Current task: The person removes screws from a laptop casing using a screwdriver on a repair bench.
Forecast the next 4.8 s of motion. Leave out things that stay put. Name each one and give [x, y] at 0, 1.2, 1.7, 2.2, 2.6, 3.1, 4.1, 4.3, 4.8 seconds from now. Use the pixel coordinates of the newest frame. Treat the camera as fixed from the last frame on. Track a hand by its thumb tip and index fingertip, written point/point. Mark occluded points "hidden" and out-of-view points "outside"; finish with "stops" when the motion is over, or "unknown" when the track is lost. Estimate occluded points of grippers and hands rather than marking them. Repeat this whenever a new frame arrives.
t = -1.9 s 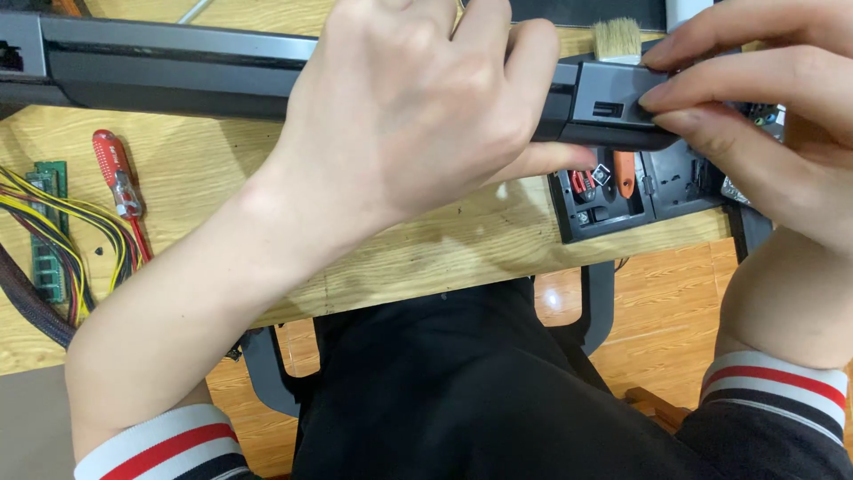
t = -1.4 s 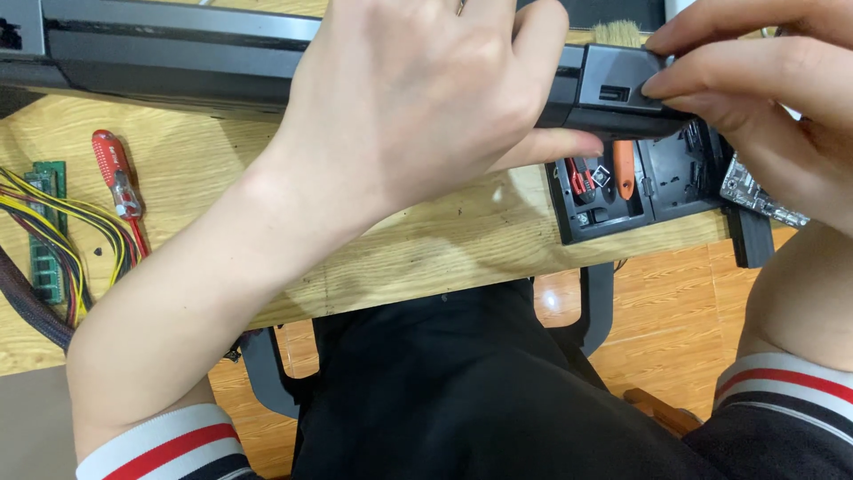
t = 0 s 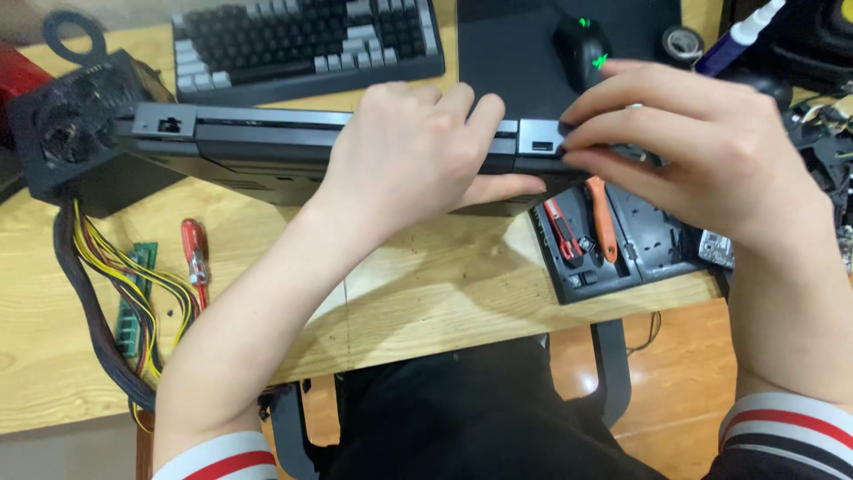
black laptop: [353, 157] [359, 157] [393, 165] [422, 171] [443, 176] [449, 168] [441, 170] [440, 172] [448, 172]
left hand: [536, 185]/[459, 132] [543, 171]/[468, 118] unknown
right hand: [576, 156]/[583, 131] [583, 154]/[584, 113] [491, 312]/[481, 266] [482, 314]/[478, 284] [727, 232]/[721, 218] [708, 255]/[711, 247] [716, 255]/[720, 250] [716, 241]/[720, 237] [691, 227]/[694, 224]

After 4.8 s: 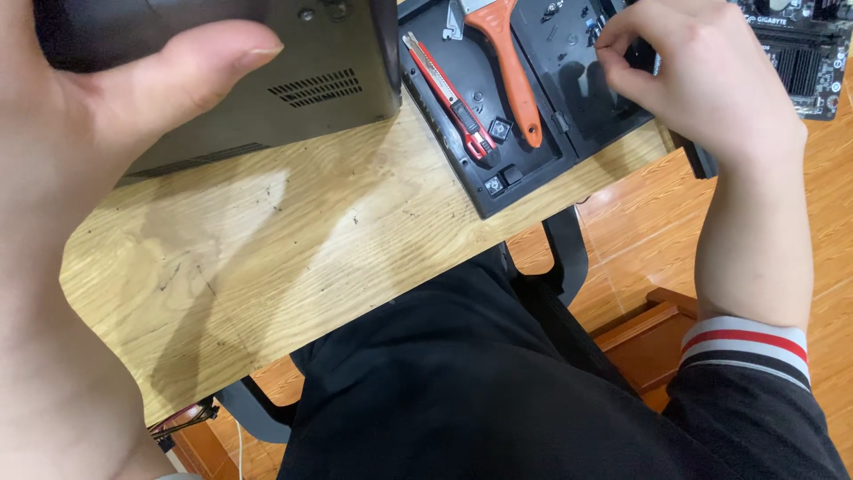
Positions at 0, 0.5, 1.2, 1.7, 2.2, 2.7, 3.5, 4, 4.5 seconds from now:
black laptop: [240, 100] [233, 106] outside outside outside outside outside outside outside
left hand: [208, 110]/[119, 26] [207, 116]/[111, 34] [255, 129]/outside [258, 92]/outside [273, 88]/outside [281, 106]/[46, 7] [250, 84]/outside unknown
right hand: [621, 58]/[625, 53] [646, 40]/[648, 37] [411, 12]/[392, 0] outside outside [338, 18]/outside outside unknown

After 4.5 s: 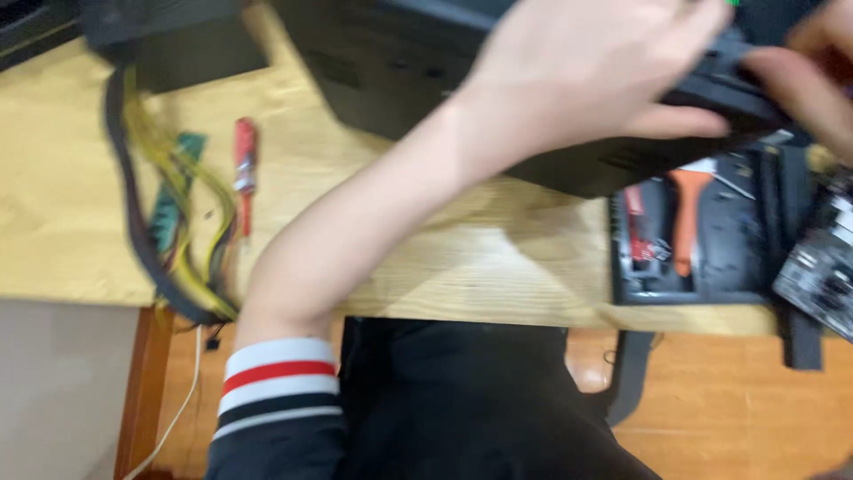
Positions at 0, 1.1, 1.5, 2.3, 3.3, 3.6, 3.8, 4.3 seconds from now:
black laptop: [513, 87] [532, 69] [525, 60] [519, 55] [551, 82] [569, 87] [570, 85] [555, 79]
red-handled screwdriver: [245, 176] [245, 176] [245, 176] [312, 153] [753, 309] outside outside outside
left hand: [719, 123]/[695, 16] [736, 48]/[756, 17] [754, 32]/[754, 1] [743, 14]/outside [788, 31]/[771, 25] [801, 41]/[802, 27] [812, 54]/[839, 20] [796, 46]/outside

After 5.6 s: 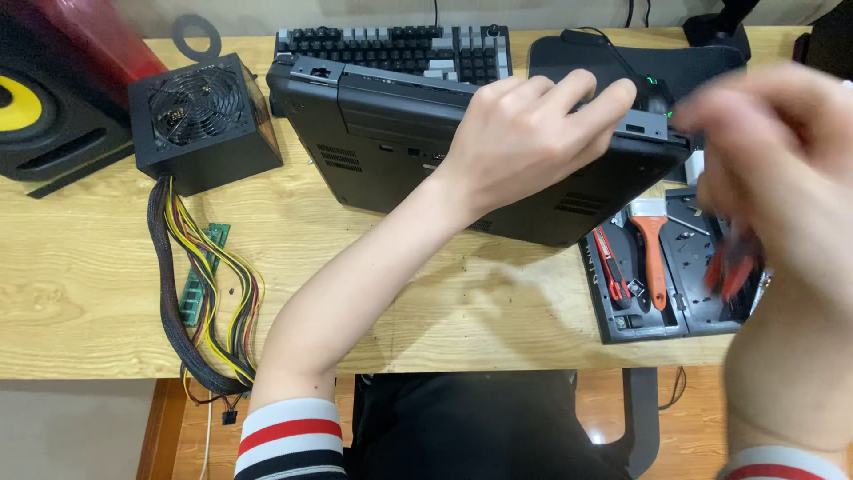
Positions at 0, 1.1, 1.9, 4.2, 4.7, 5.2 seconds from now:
red-handled screwdriver: [733, 260] [760, 243] [650, 78] hidden hidden [684, 140]
left hand: [603, 113]/[626, 82] [602, 110]/[620, 83] [598, 102]/[627, 65] [604, 179]/[622, 120] [608, 178]/[623, 123] [610, 181]/[629, 126]
right hand: [715, 130]/[687, 145] [810, 346]/[767, 309] [720, 73]/[682, 77] unknown

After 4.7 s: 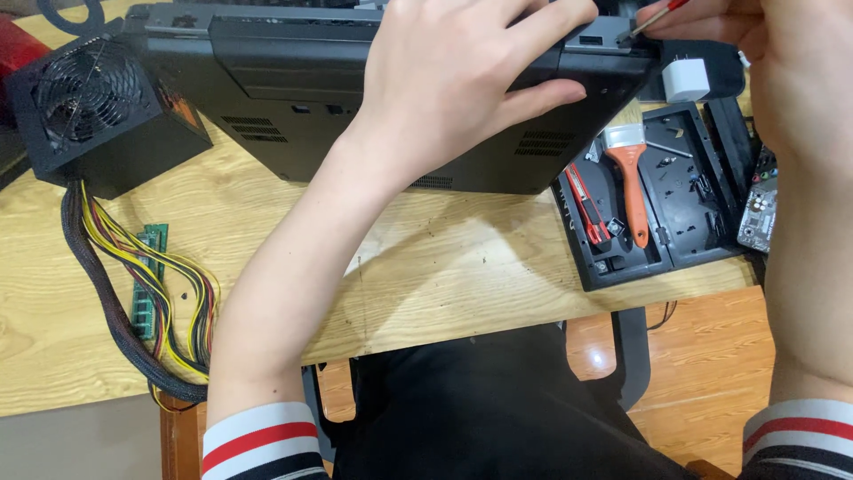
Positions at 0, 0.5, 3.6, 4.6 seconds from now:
black laptop: [393, 96] [394, 96] [501, 121] [478, 134]
red-handled screwdriver: hidden [667, 13] [699, 194] [664, 263]
left hand: [568, 87]/[581, 5] [571, 91]/[590, 7] [499, 70]/[495, 55] [445, 81]/[437, 97]

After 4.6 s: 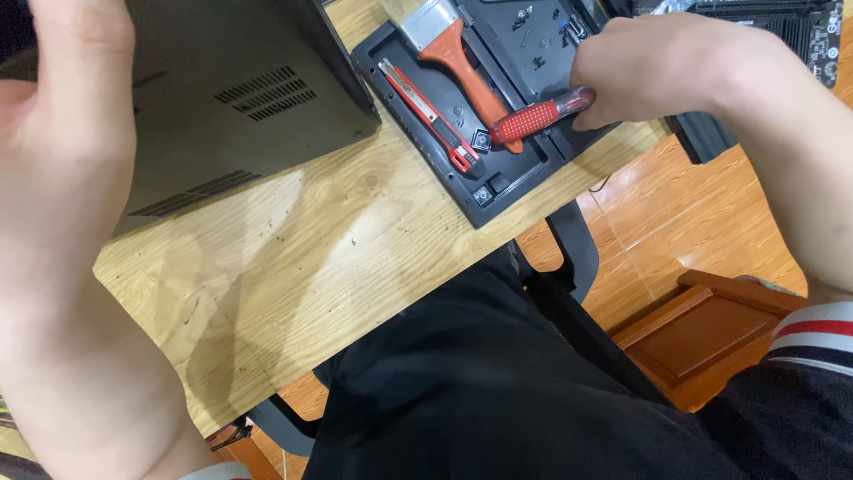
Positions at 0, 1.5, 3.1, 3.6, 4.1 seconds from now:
red-handled screwdriver: [553, 111] [609, 16] outside outside outside
left hand: [75, 71]/[112, 82] [40, 77]/[85, 63] unknown
right hand: [580, 118]/[596, 101] [576, 32]/[573, 16] outside outside/[590, 5] outside

